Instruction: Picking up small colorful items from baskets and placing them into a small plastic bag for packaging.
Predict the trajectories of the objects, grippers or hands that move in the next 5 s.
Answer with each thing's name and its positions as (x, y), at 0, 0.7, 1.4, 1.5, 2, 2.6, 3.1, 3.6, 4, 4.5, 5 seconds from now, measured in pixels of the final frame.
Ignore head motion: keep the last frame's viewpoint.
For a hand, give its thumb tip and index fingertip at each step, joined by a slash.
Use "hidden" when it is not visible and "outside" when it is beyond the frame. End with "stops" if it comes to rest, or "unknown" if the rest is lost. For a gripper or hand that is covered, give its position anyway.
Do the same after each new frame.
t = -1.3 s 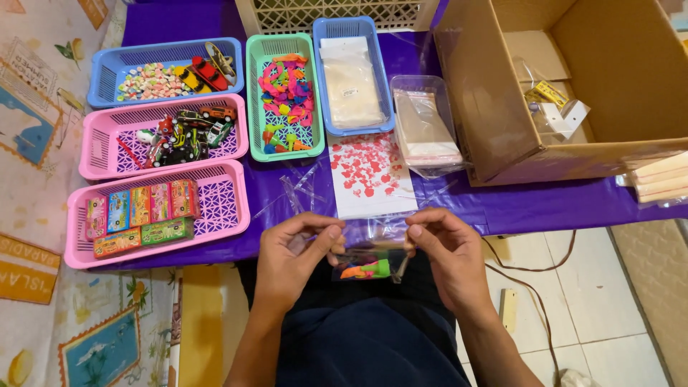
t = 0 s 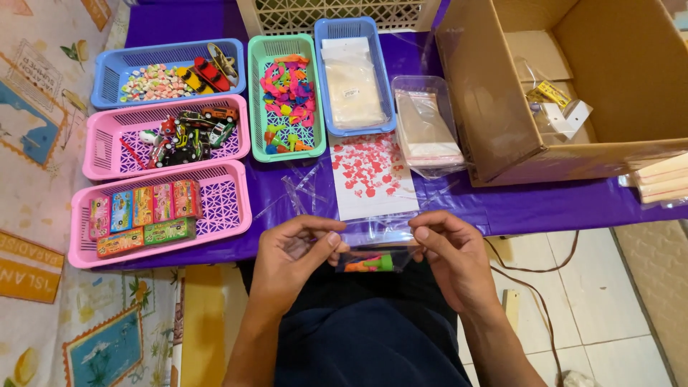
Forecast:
left hand: (338, 236)/(345, 224) (335, 241)/(346, 232) (335, 243)/(342, 235) (332, 241)/(343, 236) (321, 229)/(342, 242) (342, 240)/(342, 237) (338, 236)/(345, 235) (336, 230)/(346, 237) (338, 229)/(346, 236) (342, 236)/(345, 234) (337, 237)/(345, 226)
right hand: (417, 233)/(412, 224) (420, 236)/(412, 232) (422, 240)/(413, 223) (423, 241)/(414, 229) (422, 240)/(414, 238) (428, 229)/(408, 224) (424, 225)/(396, 231) (421, 214)/(392, 234) (403, 235)/(392, 238) (401, 239)/(392, 233) (399, 241)/(397, 227)

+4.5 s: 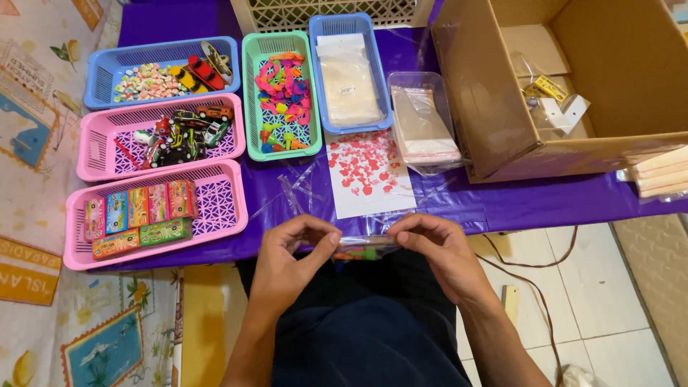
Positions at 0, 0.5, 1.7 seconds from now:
right hand: (397, 237)/(388, 231) (396, 239)/(393, 225) (403, 235)/(402, 222)

